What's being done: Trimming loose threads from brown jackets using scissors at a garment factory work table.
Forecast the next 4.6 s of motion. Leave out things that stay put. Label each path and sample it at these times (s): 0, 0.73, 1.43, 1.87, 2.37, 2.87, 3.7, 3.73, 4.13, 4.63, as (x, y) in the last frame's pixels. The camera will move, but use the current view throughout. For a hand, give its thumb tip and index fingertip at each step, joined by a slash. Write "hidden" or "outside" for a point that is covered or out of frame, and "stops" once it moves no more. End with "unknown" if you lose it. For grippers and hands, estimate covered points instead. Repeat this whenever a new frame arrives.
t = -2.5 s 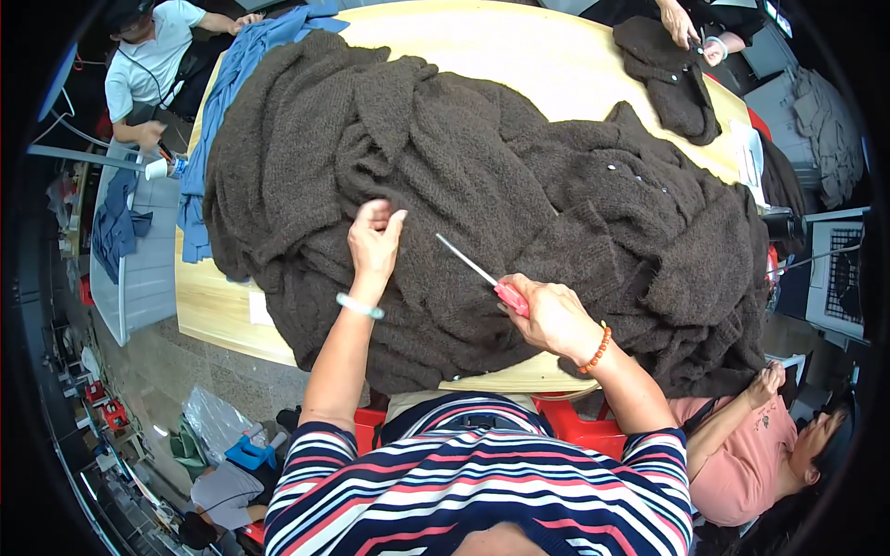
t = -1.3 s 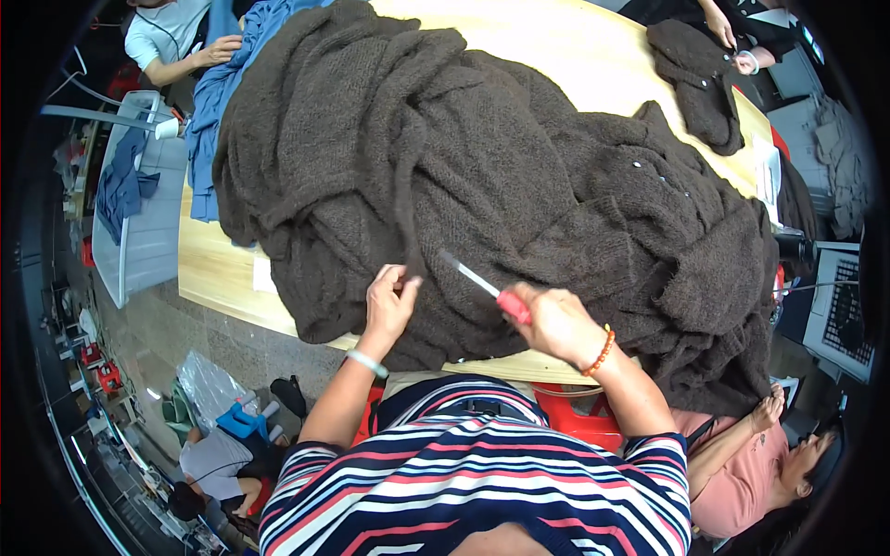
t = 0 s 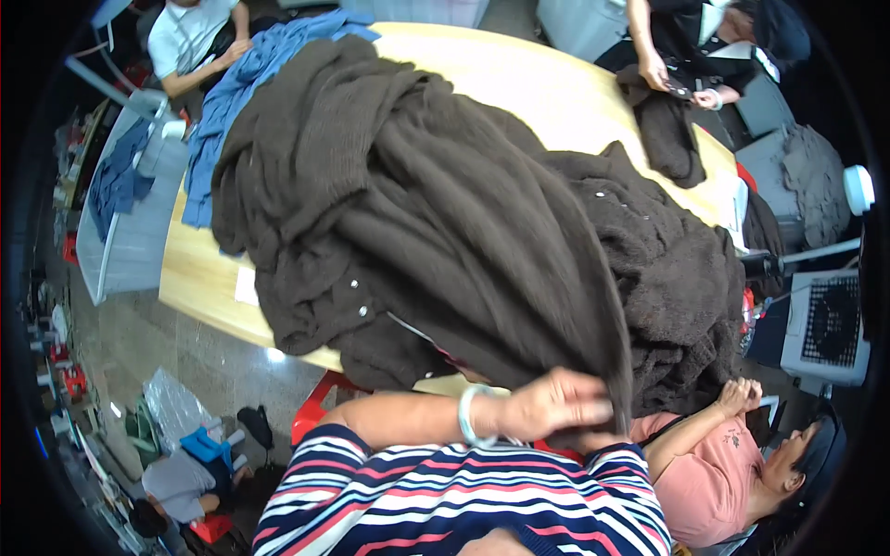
red-handled tool with long metal tip: (442, 352) (565, 357) (684, 351) (537, 270) (506, 224) (393, 240) (394, 256) (392, 257) (396, 282) (416, 271)
brown knit jacket: (494, 236) (658, 280) (635, 271) stops
brown knit jacket: (299, 146) (299, 146) (299, 146) (350, 156) (380, 160) (380, 155) (372, 157) stops
left hand: (602, 411)/(598, 421) (675, 294)/(675, 286) (562, 300)/(571, 273) (443, 284)/(449, 277) (356, 205)/(344, 189) (363, 183)/(354, 196) (356, 218)/(356, 214) (355, 218)/(354, 216) (343, 219)/(344, 221) (377, 222)/(365, 220)
right hand: (505, 373)/(499, 356) (714, 360)/(725, 350) (664, 360)/(683, 339) (533, 293)/(536, 252) (506, 247)/(512, 213) (395, 261)/(402, 232) (401, 276)/(404, 247) (400, 278)/(402, 250) (405, 300)/(408, 276) (420, 292)/(420, 264)

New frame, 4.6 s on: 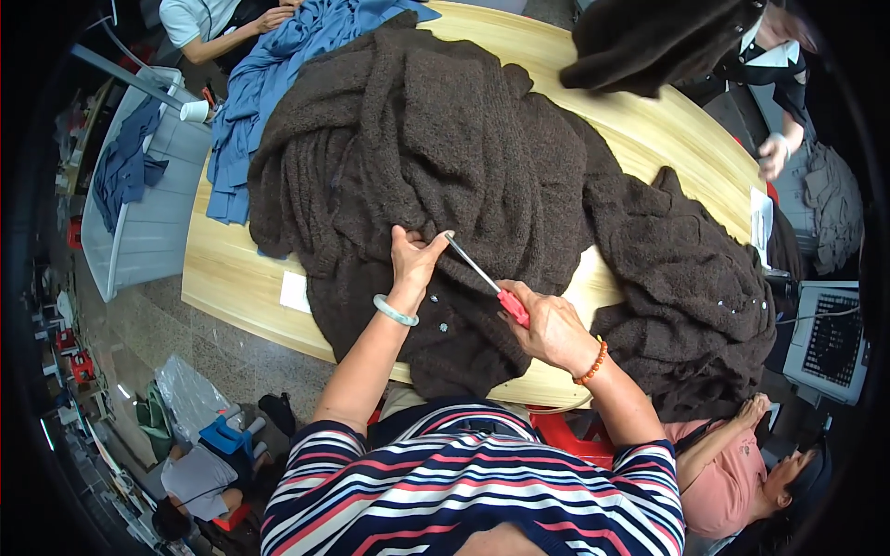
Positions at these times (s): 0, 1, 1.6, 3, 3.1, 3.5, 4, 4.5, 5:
red-handled tool with long metal tip: (502, 295) (460, 281) (445, 279) (552, 274) (535, 277) (494, 297) (608, 244) (506, 312) (632, 276)
brown knit jacket: (438, 160) (392, 192) (394, 182) (405, 151) (405, 153) (395, 147) (458, 222) (456, 246) (467, 256)
left hand: (443, 231)/(426, 226) (388, 232)/(387, 226) (386, 244)/(387, 233) (419, 203)/(422, 191) (403, 201)/(411, 187) (378, 184)/(410, 192) (319, 210)/(352, 165) (374, 319)/(354, 309) (356, 191)/(323, 159)
right hand: (508, 317)/(506, 286) (473, 304)/(468, 278) (454, 302)/(459, 284) (549, 296)/(548, 259) (536, 301)/(534, 264) (505, 319)/(498, 283) (599, 262)/(599, 234) (507, 339)/(513, 287) (619, 312)/(609, 282)

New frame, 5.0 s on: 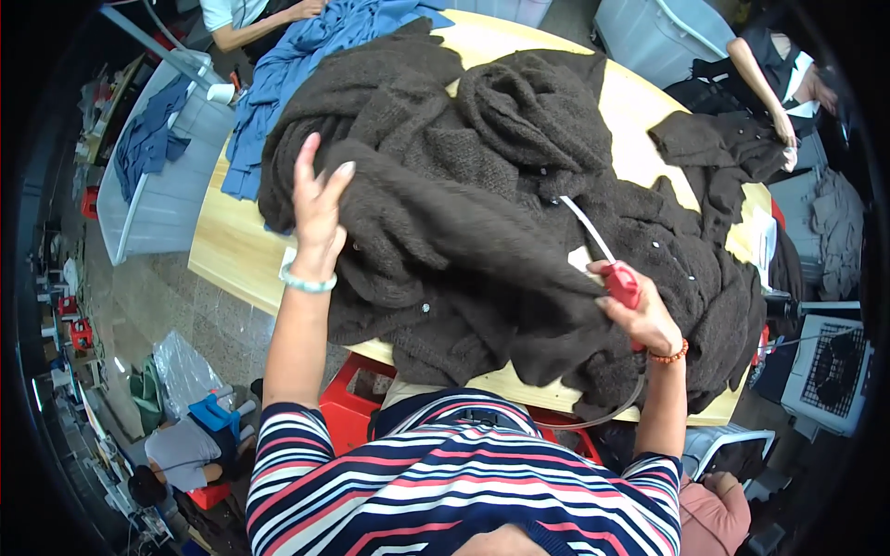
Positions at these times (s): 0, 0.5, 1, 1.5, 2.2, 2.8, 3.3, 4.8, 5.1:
red-handled tool with long metal tip: (613, 268) (583, 304) (506, 329) (501, 294) (508, 278) (518, 331) (511, 322) (507, 329) (520, 329)
brown knit jacket: (438, 222) (459, 215) (462, 219) (450, 209) (436, 207) (449, 212) (438, 215) (450, 225) (458, 226)
left hand: (352, 168)/(327, 140) (409, 251)/(410, 241) (428, 255)/(432, 250) (385, 210)/(396, 207) (435, 248)/(440, 250) (427, 260)/(429, 258) (358, 239)/(389, 232) (392, 251)/(396, 251) (414, 272)/(423, 270)
right hand: (599, 303)/(590, 273) (576, 323)/(582, 294) (513, 344)/(511, 319) (504, 316)/(502, 284) (508, 304)/(509, 274) (523, 349)/(517, 322) (515, 340)/(510, 312) (512, 352)/(510, 329) (524, 350)/(522, 324)

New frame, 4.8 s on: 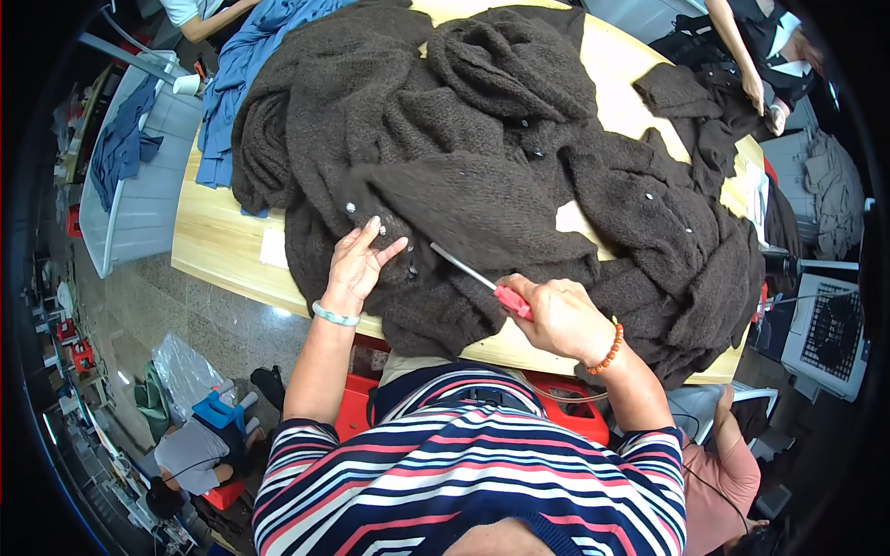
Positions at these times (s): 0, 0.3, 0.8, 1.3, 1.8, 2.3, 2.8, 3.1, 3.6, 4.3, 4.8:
red-handled tool with long metal tip: (499, 292) (513, 291) (525, 322) (524, 318) (548, 300) (482, 335) (632, 344) (691, 344) (702, 314) (620, 240) (581, 228)
brown knit jacket: (431, 188) (435, 184) (434, 179) (437, 177) (424, 209) (451, 198) (696, 298) (670, 278) stops
brown knit jacket: (512, 65) (512, 65) (512, 65) (512, 65) (512, 65) (512, 65) (512, 65) (512, 65) (534, 76) (499, 102) (458, 90)
left hand: (372, 220)/(376, 220) (397, 240)/(407, 237) (393, 235)/(408, 236) (402, 203)/(414, 203) (476, 304)/(463, 302) (421, 261)/(421, 234) (712, 451)/(742, 442) (653, 239)/(693, 197) (481, 98)/(477, 80) (482, 170)/(485, 146) (389, 153)/(376, 124)
right hand: (507, 316)/(502, 292) (519, 313)/(515, 285) (536, 339)/(531, 315) (533, 334)/(527, 310) (550, 320)/(548, 294) (500, 349)/(489, 329) (660, 403)/(664, 372) (716, 338)/(710, 315) (690, 324)/(684, 299) (607, 254)/(606, 233) (575, 245)/(573, 219)

